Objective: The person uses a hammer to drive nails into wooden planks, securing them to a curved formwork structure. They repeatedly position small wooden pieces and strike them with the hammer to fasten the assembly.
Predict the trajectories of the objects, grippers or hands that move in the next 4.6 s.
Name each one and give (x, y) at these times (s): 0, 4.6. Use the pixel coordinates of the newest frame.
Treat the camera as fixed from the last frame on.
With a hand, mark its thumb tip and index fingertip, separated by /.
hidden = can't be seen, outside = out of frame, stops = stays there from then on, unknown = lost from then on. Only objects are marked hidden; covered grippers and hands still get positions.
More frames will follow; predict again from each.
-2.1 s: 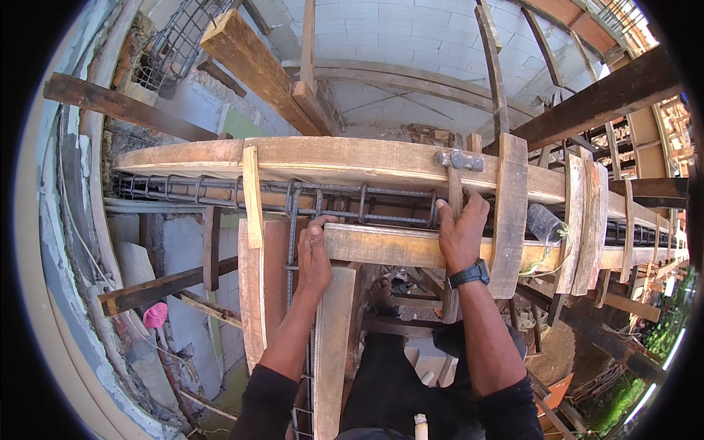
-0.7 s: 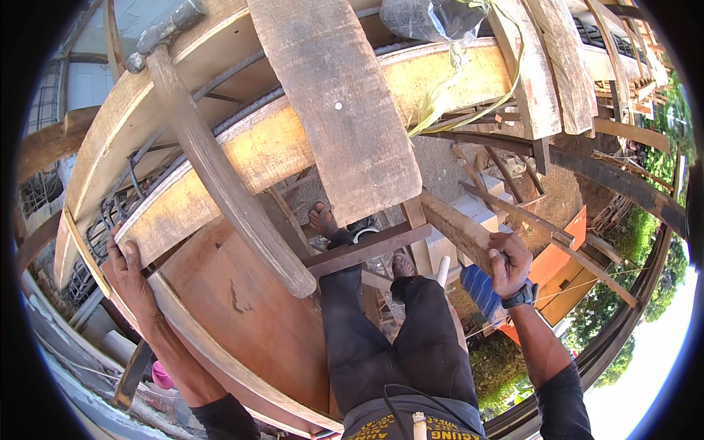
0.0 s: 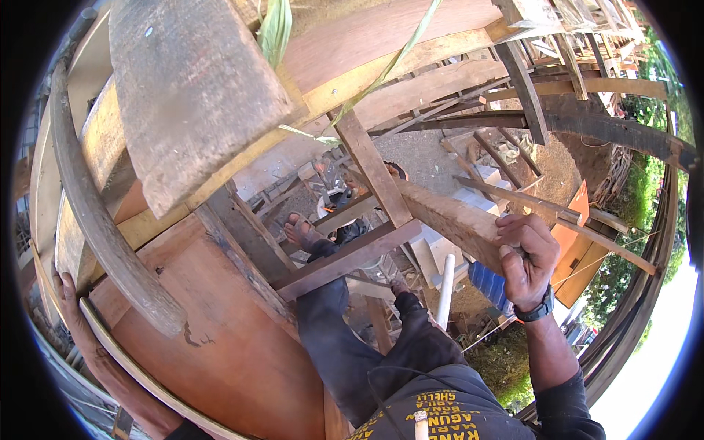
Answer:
left hand: (57, 275)/(55, 257) (364, 255)/(332, 248)
right hand: (506, 253)/(506, 245) (382, 246)/(380, 248)

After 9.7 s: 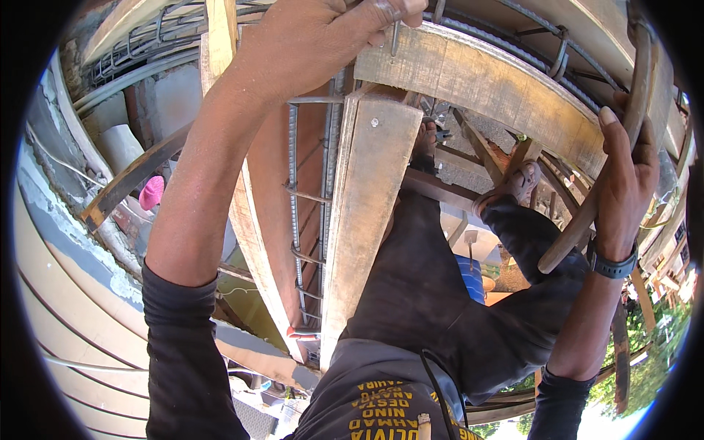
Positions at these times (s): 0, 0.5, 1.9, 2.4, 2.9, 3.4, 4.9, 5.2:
hammer with wooden handle: (629, 126) (619, 62) hidden hidden (621, 32) (599, 31) hidden hidden
long steel nail: (396, 33) outside (402, 1) outside (397, 7) stops
left hand: outside/(401, 16) (416, 12)/(397, 31) (407, 25)/(393, 35) (406, 12)/(394, 35) (339, 24)/(391, 15) (343, 27)/(389, 28) (350, 24)/(386, 29) (348, 22)/(388, 29)
right hand: (610, 113)/(620, 96) (651, 149)/(608, 98) unknown

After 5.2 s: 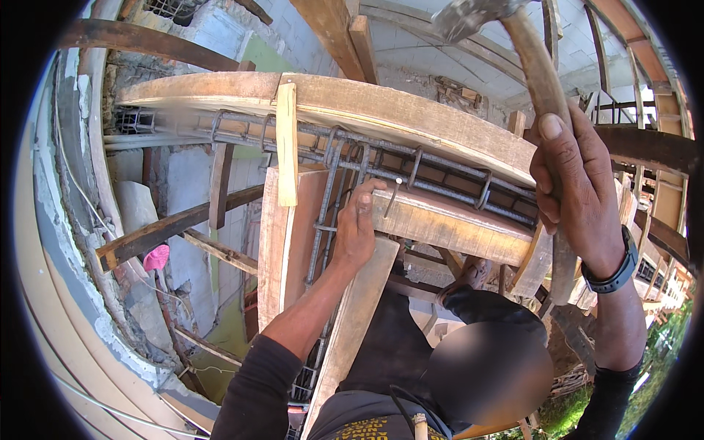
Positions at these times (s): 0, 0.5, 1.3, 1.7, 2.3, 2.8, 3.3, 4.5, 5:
hammer with wooden handle: (547, 99) (524, 126) (527, 133) (498, 138) (532, 129) (515, 185) (534, 130) (491, 162) (569, 88)
left hand: (366, 194)/(382, 188) (365, 193)/(380, 189) (365, 192)/(380, 187) (363, 193)/(379, 189) (363, 190)/(380, 188) (400, 218)/(390, 188) (388, 209)/(382, 182) (355, 192)/(379, 189) (357, 193)/(378, 188)
right hand: (537, 128)/(529, 147) (503, 168)/(498, 166) (533, 158)/(521, 182) (511, 155)/(506, 177) (514, 169)/(509, 175) (513, 204)/(500, 213) (542, 149)/(520, 166) (504, 171)/(501, 192) (573, 102)/(545, 126)

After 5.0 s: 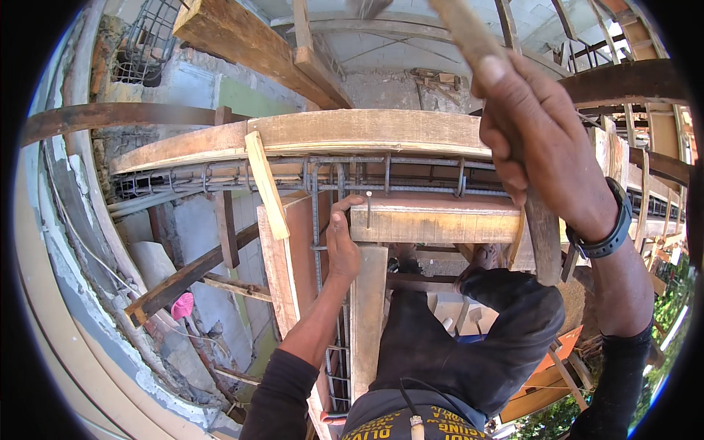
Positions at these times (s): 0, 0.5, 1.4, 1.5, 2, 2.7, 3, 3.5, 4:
hammer with wooden handle: (484, 60) (513, 48) (449, 132) (428, 193) (447, 125) (432, 184) (537, 43) (492, 21) (522, 33)
right hand: (486, 76)/(475, 107) (489, 82)/(474, 108) (442, 163)/(455, 170) (431, 194)/(449, 196) (456, 138)/(459, 153) (441, 170)/(449, 173) (497, 23)/(485, 49) (496, 34)/(478, 63) (491, 6)/(478, 33)

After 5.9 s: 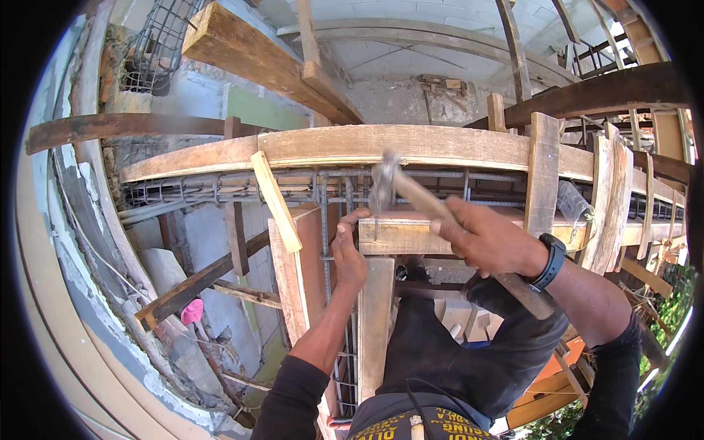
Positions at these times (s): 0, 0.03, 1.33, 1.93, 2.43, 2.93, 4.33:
hammer with wooden handle: (438, 213) (438, 221) (439, 227) (480, 109) (435, 224) (428, 254) (483, 137)
right hand: (439, 209)/(450, 217) (440, 210)/(452, 219) (440, 235)/(451, 233) (450, 174)/(459, 177) (433, 242)/(444, 230) (431, 262)/(445, 254) (448, 214)/(458, 211)

